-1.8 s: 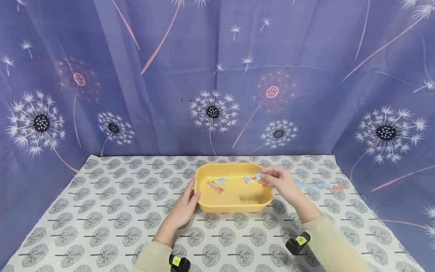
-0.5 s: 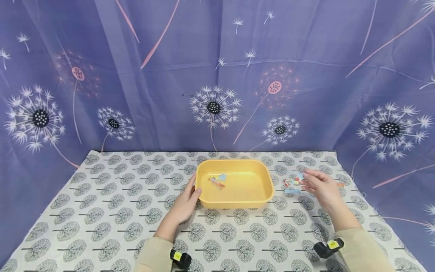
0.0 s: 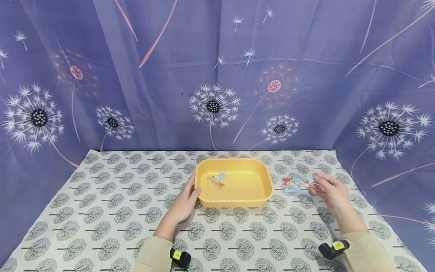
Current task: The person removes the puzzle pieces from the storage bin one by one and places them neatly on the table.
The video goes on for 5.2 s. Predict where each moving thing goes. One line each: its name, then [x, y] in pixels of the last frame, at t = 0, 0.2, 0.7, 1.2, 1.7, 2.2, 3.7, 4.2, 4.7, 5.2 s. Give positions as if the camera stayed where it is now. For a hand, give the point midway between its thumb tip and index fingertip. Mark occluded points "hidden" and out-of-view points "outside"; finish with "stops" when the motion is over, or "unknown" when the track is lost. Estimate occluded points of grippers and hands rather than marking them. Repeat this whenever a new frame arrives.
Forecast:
light blue and red figure puzzle piece: [305, 183] [309, 184] [312, 187] [312, 188] [312, 188] [314, 191] hidden hidden [313, 191] [313, 191]
right hand: [317, 177] [321, 178] [325, 181] [324, 183] [327, 184] [330, 183] [286, 169] [268, 166] [249, 168] [235, 172]

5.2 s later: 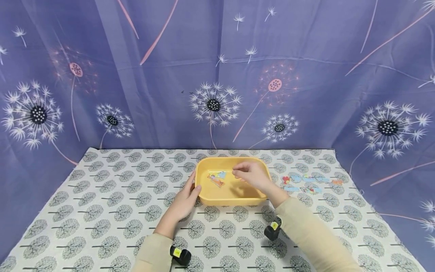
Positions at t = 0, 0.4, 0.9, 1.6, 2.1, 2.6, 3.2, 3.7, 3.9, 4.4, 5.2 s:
orange figure puzzle piece: [217, 181] [217, 181] [217, 181] [217, 181] [222, 176] [229, 182] [243, 175] [257, 174] [265, 174] [283, 177] [314, 183]
right hand: [235, 171] [226, 174] [221, 178] [222, 185] [224, 179] [230, 175] [247, 169] [261, 168] [268, 168] [287, 172] [321, 177]

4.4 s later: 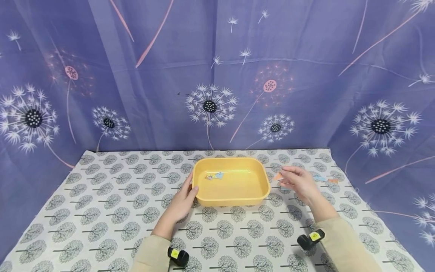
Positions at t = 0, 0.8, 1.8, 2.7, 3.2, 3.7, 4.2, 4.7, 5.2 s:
orange figure puzzle piece: [279, 177] [309, 182] [325, 187] [325, 188] [328, 189] stops
right hand: [283, 171] [316, 176] [331, 181] [327, 185] [331, 187] [331, 186] [294, 168] [260, 163] [239, 167]

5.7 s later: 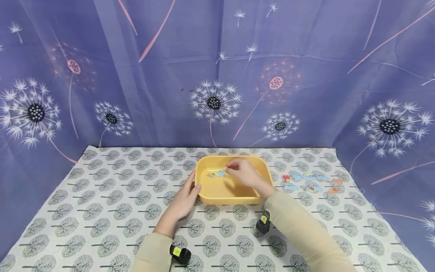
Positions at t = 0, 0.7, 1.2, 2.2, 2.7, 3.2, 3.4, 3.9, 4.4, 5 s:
light blue and yellow figure puzzle piece: [217, 174] [217, 175] [219, 177] [227, 174] [235, 172] [249, 167] [257, 166] [273, 171] [283, 177] [294, 184]
right hand: [228, 168] [223, 175] [225, 178] [235, 171] [243, 169] [257, 165] [265, 164] [282, 169] [294, 176] [304, 183]

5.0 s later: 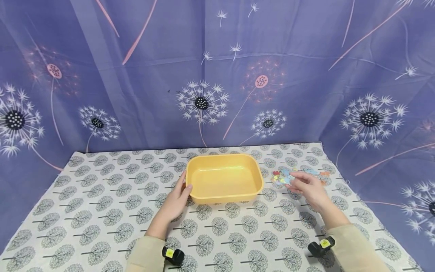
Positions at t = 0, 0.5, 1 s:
light blue and yellow figure puzzle piece: [283, 179] [285, 188] hidden

